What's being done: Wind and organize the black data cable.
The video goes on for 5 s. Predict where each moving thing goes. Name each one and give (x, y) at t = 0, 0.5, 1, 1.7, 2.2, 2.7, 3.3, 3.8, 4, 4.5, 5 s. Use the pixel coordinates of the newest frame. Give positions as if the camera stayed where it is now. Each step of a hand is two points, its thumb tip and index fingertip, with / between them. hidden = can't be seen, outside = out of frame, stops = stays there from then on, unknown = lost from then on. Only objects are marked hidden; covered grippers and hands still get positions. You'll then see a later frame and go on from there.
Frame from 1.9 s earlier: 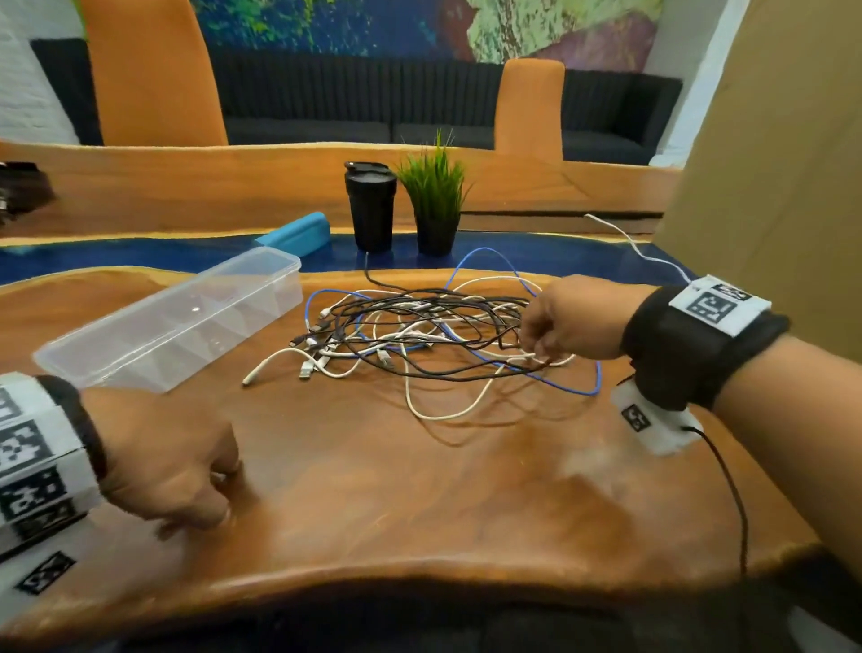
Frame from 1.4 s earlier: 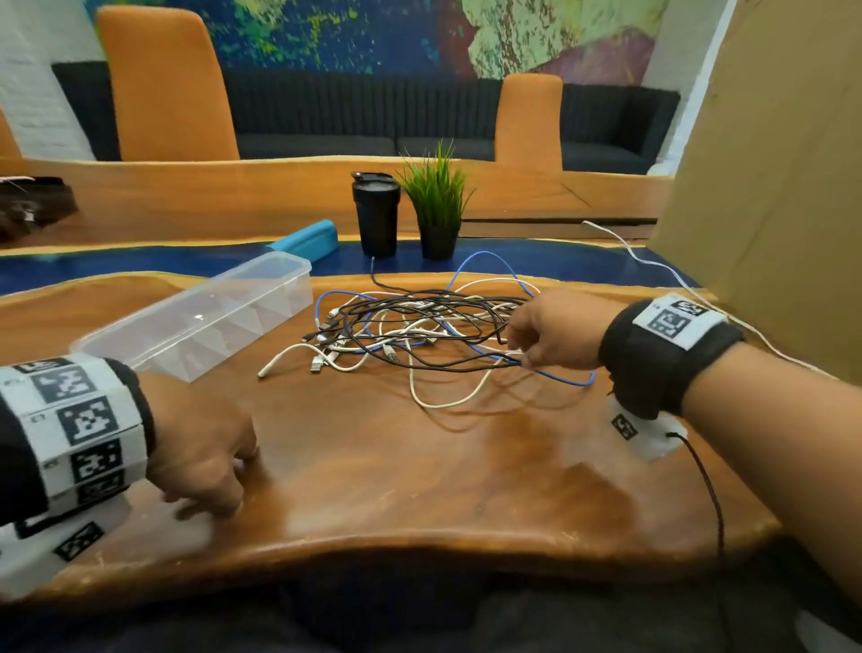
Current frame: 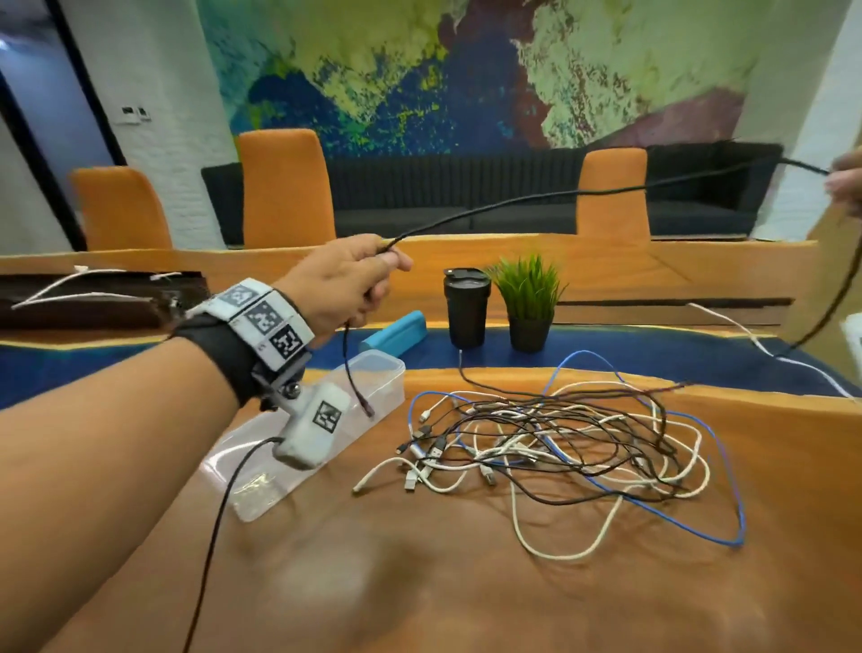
black braided data cable: (606, 191) (541, 175) (546, 174) (528, 257) (528, 219) (517, 192) (524, 248) (466, 217) (490, 256) (471, 186) (506, 207)
left hand: (392, 258)/(409, 272) (485, 202)/(512, 219) (458, 236)/(478, 240) (508, 263)/(510, 287) (502, 233)/(535, 269) (508, 205)/(535, 214) (519, 257)/(538, 271) (456, 112)/(476, 143) (505, 186)/(488, 224) (436, 101)/(444, 125) (510, 175)/(494, 224)

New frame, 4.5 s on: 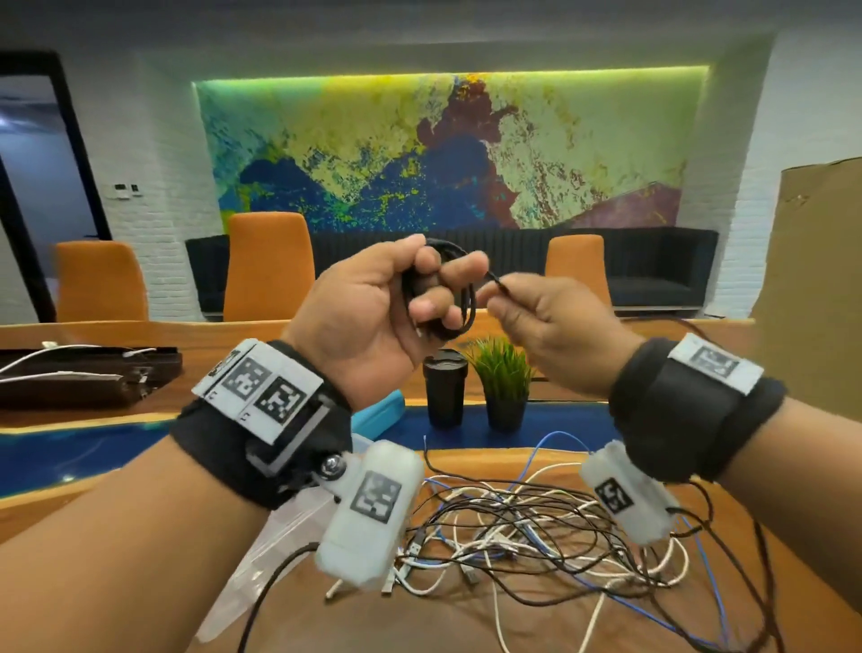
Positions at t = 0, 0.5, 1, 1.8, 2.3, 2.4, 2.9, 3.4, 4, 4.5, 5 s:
black braided data cable: (451, 296) (482, 318) (450, 281) (500, 316) (470, 294) (479, 301) (460, 292) (481, 295) (481, 320) (560, 523) (444, 315)
left hand: (422, 239)/(430, 264) (485, 298)/(473, 335) (434, 219)/(451, 242) (493, 253)/(491, 285) (484, 296)/(464, 313) (485, 293)/(473, 329) (444, 249)/(443, 276) (488, 304)/(480, 334) (493, 327)/(480, 353) (522, 386)/(526, 397) (427, 325)/(420, 351)
right hand: (487, 303)/(474, 310) (488, 317)/(495, 318) (478, 388)/(469, 376) (506, 286)/(497, 309) (480, 346)/(489, 352) (488, 306)/(496, 314) (492, 287)/(496, 303) (493, 241)/(490, 280) (740, 81)/(678, 130) (644, 126)/(590, 154) (691, 97)/(636, 147)

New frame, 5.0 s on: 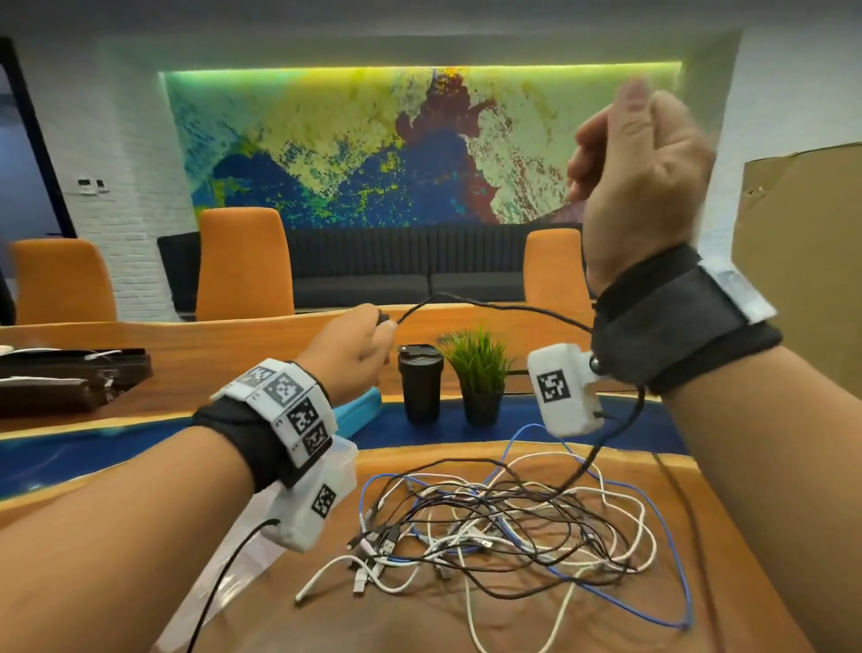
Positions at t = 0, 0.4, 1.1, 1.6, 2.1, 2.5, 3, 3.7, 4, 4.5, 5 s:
black braided data cable: (411, 310) (530, 329) (402, 298) (430, 283) (404, 263) (228, 91) (296, 226) (376, 213) (435, 230) (439, 312) (431, 318)
left hand: (394, 320)/(387, 346) (487, 375)/(468, 391) (376, 249)/(383, 271) (452, 304)/(445, 304) (426, 309)/(401, 312) (274, 132)/(248, 145) (271, 162)/(261, 175) (337, 145)/(342, 161) (455, 247)/(438, 269) (421, 254)/(439, 286) (419, 275)/(426, 298)
right hand: (644, 83)/(591, 134) (640, 99)/(579, 138) (475, 304)/(478, 323) (444, 380)/(451, 385) (484, 310)/(483, 316) (516, 325)/(514, 348) (529, 284)/(534, 304) (498, 244)/(481, 251) (433, 338)/(452, 346) (450, 247)/(424, 258) (438, 294)/(426, 284)

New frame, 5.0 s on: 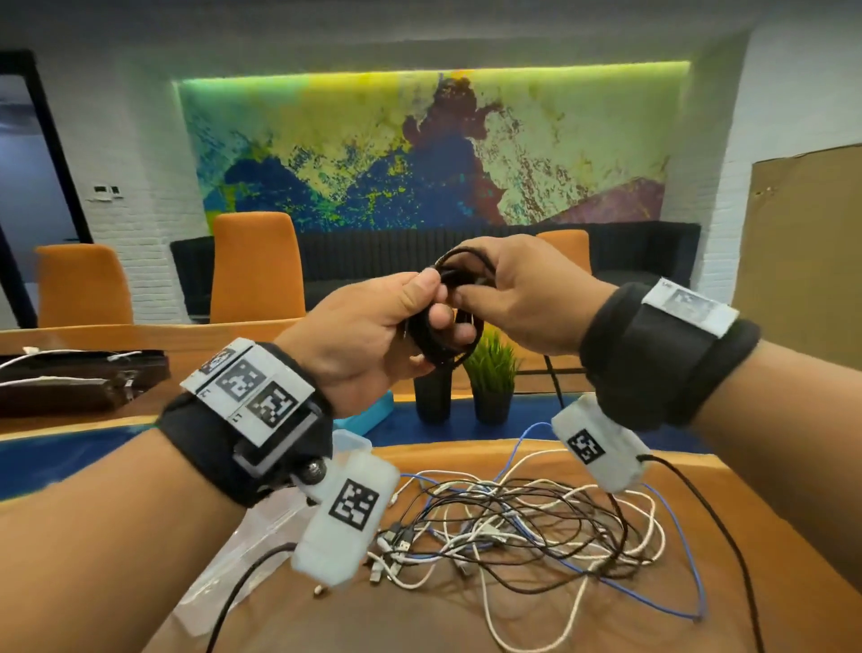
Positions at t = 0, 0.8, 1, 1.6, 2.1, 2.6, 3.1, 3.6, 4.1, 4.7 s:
black braided data cable: (447, 316) (429, 274) (450, 338) (471, 327) (442, 361) (396, 346) (409, 344) (419, 328) (438, 336) (384, 339)
left hand: (436, 276)/(444, 297) (430, 265)/(444, 282) (449, 316)/(446, 344) (477, 319)/(482, 326) (426, 304)/(440, 355) (373, 304)/(380, 335) (379, 303)/(388, 334) (387, 286)/(405, 325) (414, 304)/(415, 343) (363, 298)/(368, 337)
right hand: (453, 293)/(442, 285) (442, 413)/(450, 420) (470, 309)/(470, 323) (483, 320)/(455, 315) (462, 357)/(453, 352) (533, 299)/(518, 303) (551, 337)/(549, 347) (483, 291)/(475, 285) (457, 318)/(436, 347) (571, 318)/(560, 344)

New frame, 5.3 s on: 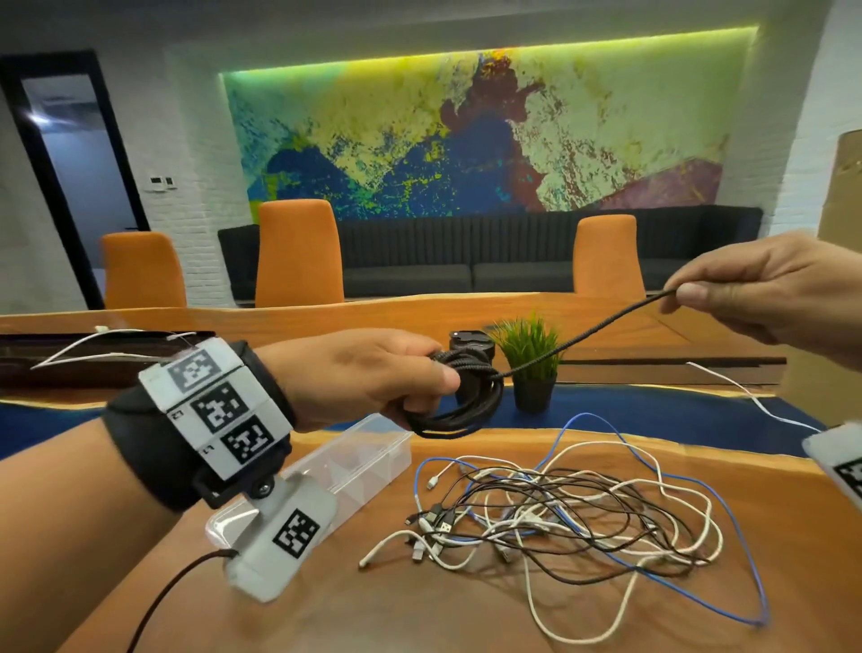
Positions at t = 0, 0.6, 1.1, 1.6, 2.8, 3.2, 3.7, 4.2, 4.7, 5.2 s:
black braided data cable: (461, 394) (427, 306) (507, 279) (528, 294) (506, 332) (493, 350) (478, 348) (499, 350) (484, 372) (503, 389)
left hand: (462, 375)/(439, 397) (414, 273)/(410, 309) (477, 246)/(498, 282) (502, 261)/(521, 292) (499, 286)/(508, 323) (487, 312)/(500, 335) (480, 310)/(492, 329) (504, 297)/(486, 320) (498, 308)/(469, 323) (521, 358)/(502, 361)
right hand: (680, 292)/(660, 309) (641, 301)/(625, 320) (568, 283)/(555, 280) (530, 295)/(506, 285) (504, 432)/(482, 435) (492, 343)/(494, 360) (489, 361)/(483, 347) (488, 358)/(478, 353) (490, 350)/(487, 371) (527, 350)/(501, 344)

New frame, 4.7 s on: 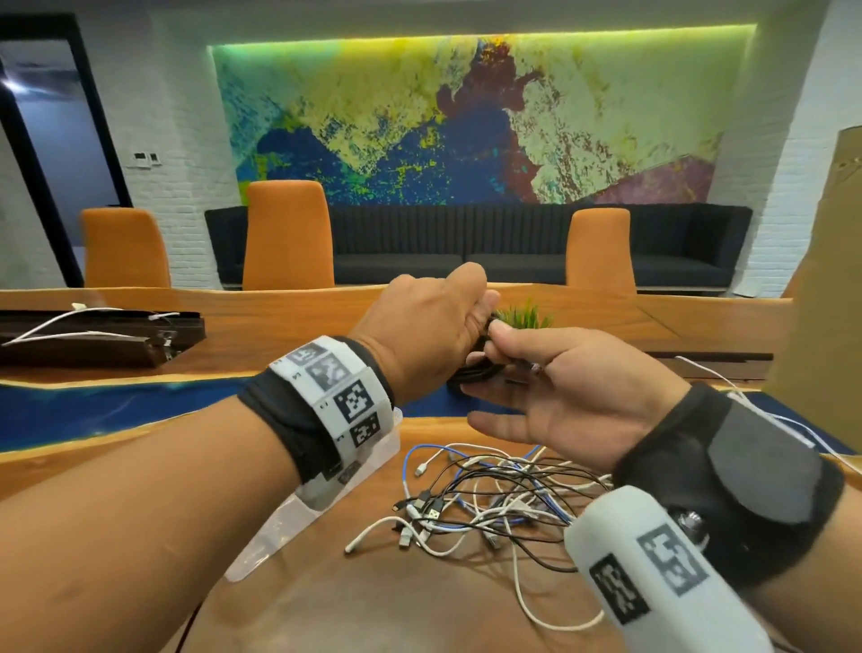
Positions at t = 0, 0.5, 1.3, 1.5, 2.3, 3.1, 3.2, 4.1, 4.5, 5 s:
black braided data cable: (480, 355) (499, 373) (493, 367) (485, 373) (487, 428) (474, 393) (472, 397) (476, 384) (466, 383) (472, 389)
left hand: (496, 289)/(465, 305) (519, 341)/(499, 344) (496, 317)/(506, 315) (483, 323)/(503, 316) (501, 375)/(499, 368) (478, 333)/(482, 338) (479, 332)/(482, 339) (482, 319)/(480, 329) (466, 315)/(471, 306) (473, 306)/(476, 285)
right hand: (486, 333)/(483, 354) (525, 333)/(499, 327) (517, 340)/(515, 362) (514, 345)/(512, 357) (510, 360)/(503, 363) (499, 336)/(487, 349) (494, 339)/(481, 354) (502, 329)/(483, 339) (485, 348)/(461, 350) (499, 360)/(467, 358)

